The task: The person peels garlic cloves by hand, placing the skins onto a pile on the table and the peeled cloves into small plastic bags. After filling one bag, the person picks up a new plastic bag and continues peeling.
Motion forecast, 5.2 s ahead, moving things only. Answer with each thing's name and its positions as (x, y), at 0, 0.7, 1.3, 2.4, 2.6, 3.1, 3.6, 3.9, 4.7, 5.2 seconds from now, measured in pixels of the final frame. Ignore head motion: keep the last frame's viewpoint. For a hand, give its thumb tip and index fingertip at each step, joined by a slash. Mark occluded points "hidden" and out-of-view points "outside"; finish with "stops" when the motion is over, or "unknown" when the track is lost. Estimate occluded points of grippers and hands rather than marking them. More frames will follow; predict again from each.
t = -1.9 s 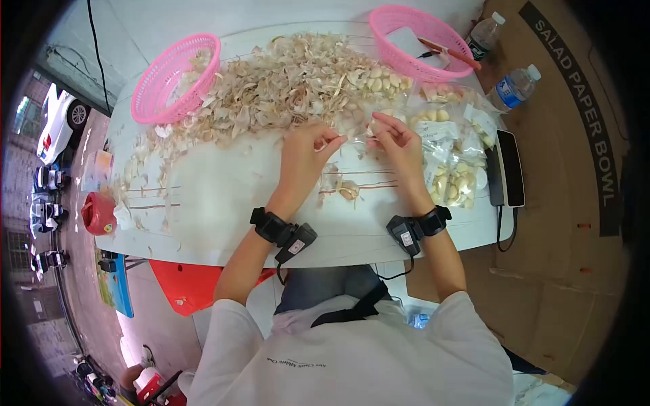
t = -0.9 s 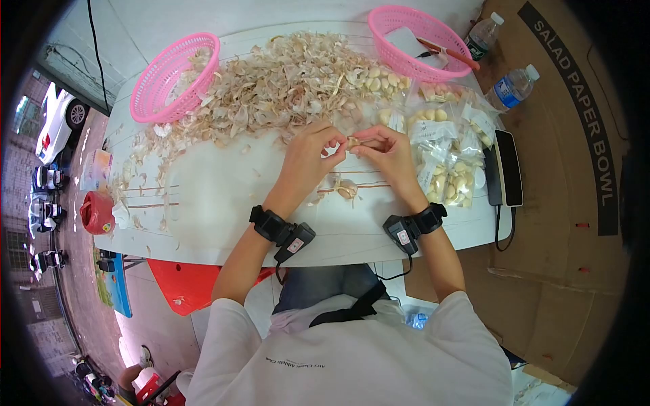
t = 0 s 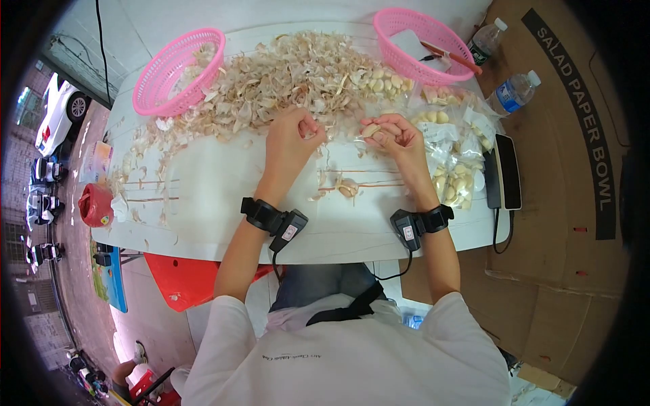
garlic clove: (371, 130) (358, 134) (359, 142) (356, 137) (355, 137) (356, 140) (356, 143) (357, 146) (361, 155) (361, 147)
left hand: (316, 129)/(311, 127) (348, 136)/(348, 126) (351, 149)/(351, 138) (345, 143)/(344, 136) (343, 147)/(339, 140) (340, 148)/(338, 138) (340, 145)/(339, 137) (345, 145)/(345, 139) (349, 149)/(352, 142) (348, 142)/(351, 135)
right hand: (375, 135)/(373, 120) (365, 137)/(360, 130) (363, 137)/(351, 146) (359, 144)/(358, 129) (360, 144)/(356, 129) (360, 146)/(354, 134) (357, 148)/(351, 139) (361, 150)/(354, 145) (363, 163)/(359, 157) (359, 159)/(352, 148)

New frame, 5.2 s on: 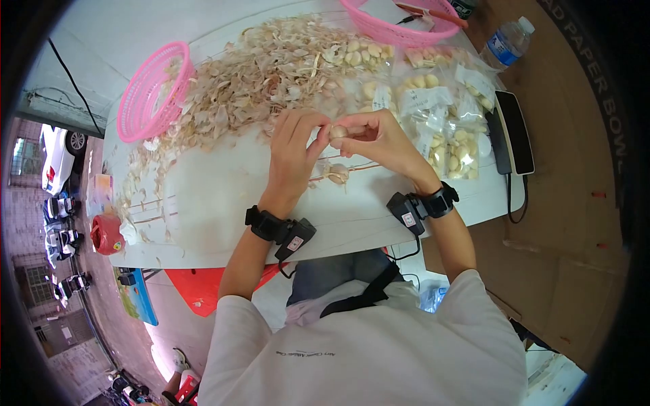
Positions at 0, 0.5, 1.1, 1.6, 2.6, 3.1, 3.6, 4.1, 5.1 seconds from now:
garlic clove: (338, 132) (331, 144) (349, 113) (350, 110) hidden hidden hidden hidden hidden
garlic clove with papery husk: (338, 174) (338, 174) (338, 174) (338, 174) (334, 175) (342, 137) (345, 132) (346, 133) (341, 119)
left hand: (323, 128)/(323, 121) (317, 125)/(317, 118) (267, 116)/(266, 104) (327, 142)/(335, 125) (314, 131)/(334, 119) (316, 116)/(318, 112) (341, 134)/(343, 130) (334, 130)/(337, 134) (328, 124)/(332, 116)
right hand: (337, 145)/(330, 134) (333, 154)/(331, 150) (345, 123)/(344, 115) (347, 120)/(351, 115) (331, 176)/(325, 158) (334, 139)/(332, 131) (341, 125)/(337, 116) stops

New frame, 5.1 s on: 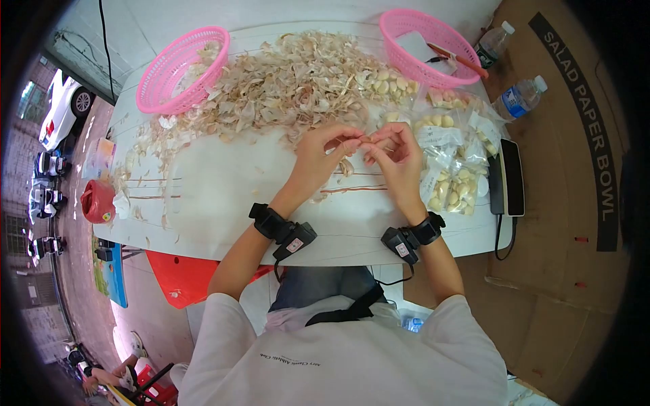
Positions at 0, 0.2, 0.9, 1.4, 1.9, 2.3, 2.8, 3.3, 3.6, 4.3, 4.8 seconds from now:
right hand: (365, 145)/(370, 137) (365, 145)/(366, 134) (360, 151)/(359, 140) (360, 153)/(361, 140) (359, 154)/(361, 144) (362, 151)/(365, 142) (360, 150)/(365, 142) (359, 152)/(363, 140) (360, 152)/(364, 140) (359, 155)/(358, 142) (372, 140)/(364, 129)

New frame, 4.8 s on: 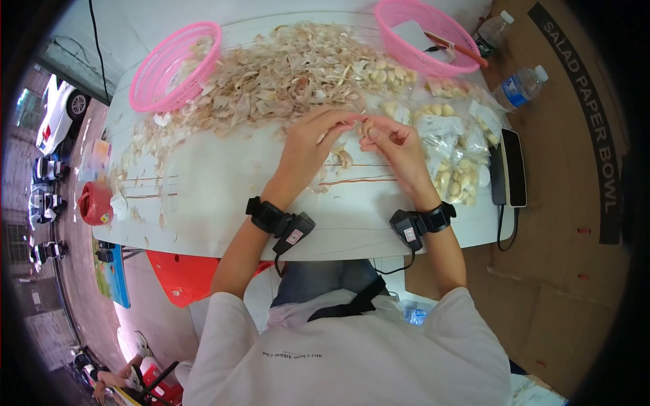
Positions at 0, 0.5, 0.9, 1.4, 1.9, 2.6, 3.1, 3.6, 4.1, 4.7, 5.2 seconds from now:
garlic clove with papery husk: (364, 127) (356, 135) (356, 135) (358, 132) (359, 133) (357, 134) stops
left hand: (347, 127)/(352, 117) (348, 134)/(346, 129) (348, 133)/(347, 129) (341, 132)/(337, 132) (352, 132)/(352, 126) (348, 134)/(348, 128) (350, 133)/(347, 129) (349, 134)/(346, 129) stops
right hand: (371, 130)/(362, 119) (359, 142)/(354, 130) (359, 143)/(354, 130) (363, 134)/(356, 124) (361, 139)/(355, 125) (358, 141)/(354, 130) (359, 142)/(354, 130) stops

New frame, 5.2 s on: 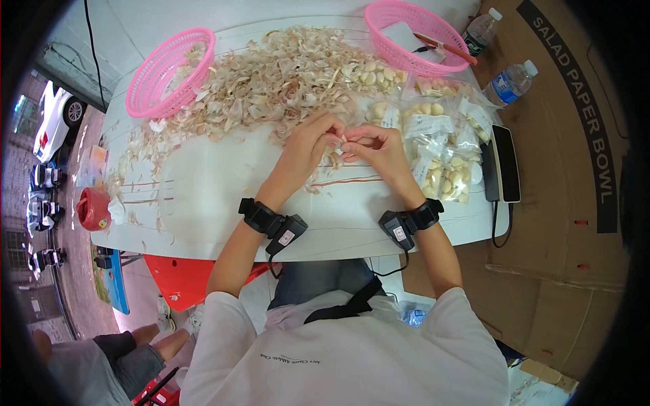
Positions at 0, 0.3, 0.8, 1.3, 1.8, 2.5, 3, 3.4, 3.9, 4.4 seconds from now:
garlic clove with papery husk: (343, 138) (344, 135) (349, 131) (373, 111) (359, 130) (349, 135) (354, 132) (354, 130) (347, 131) (354, 135)
left hand: (328, 137)/(333, 133) (329, 136)/(334, 133) (336, 136)/(337, 131) (336, 141)/(340, 136) (345, 138)/(343, 127) (335, 140)/(337, 132) (322, 123)/(325, 122) (338, 134)/(339, 126) (336, 137)/(337, 130) (336, 142)/(336, 134)
right hand: (346, 145)/(342, 136) (346, 143)/(340, 134) (351, 136)/(343, 121) (376, 118)/(370, 108) (352, 131)/(351, 125) (348, 141)/(346, 130) (352, 141)/(345, 132) (353, 136)/(350, 127) (352, 131)/(348, 127) (354, 131)/(347, 136)

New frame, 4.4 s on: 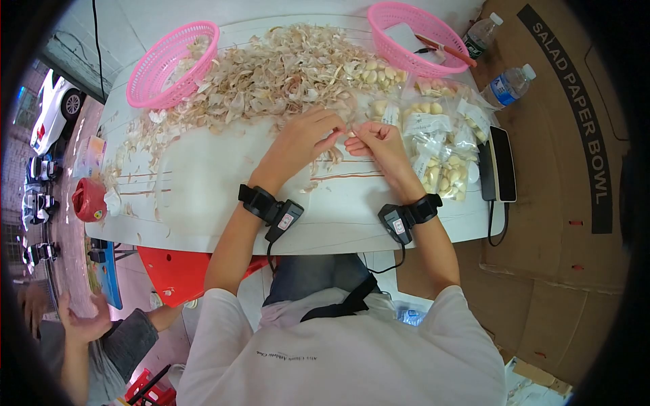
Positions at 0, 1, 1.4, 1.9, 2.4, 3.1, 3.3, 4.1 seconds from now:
right hand: (356, 126)/(348, 131) (353, 131)/(349, 124) (351, 135)/(350, 127) (347, 138)/(347, 131) (346, 138)/(348, 132) (351, 135)/(346, 132) (355, 131)/(347, 130) (349, 137)/(351, 129)

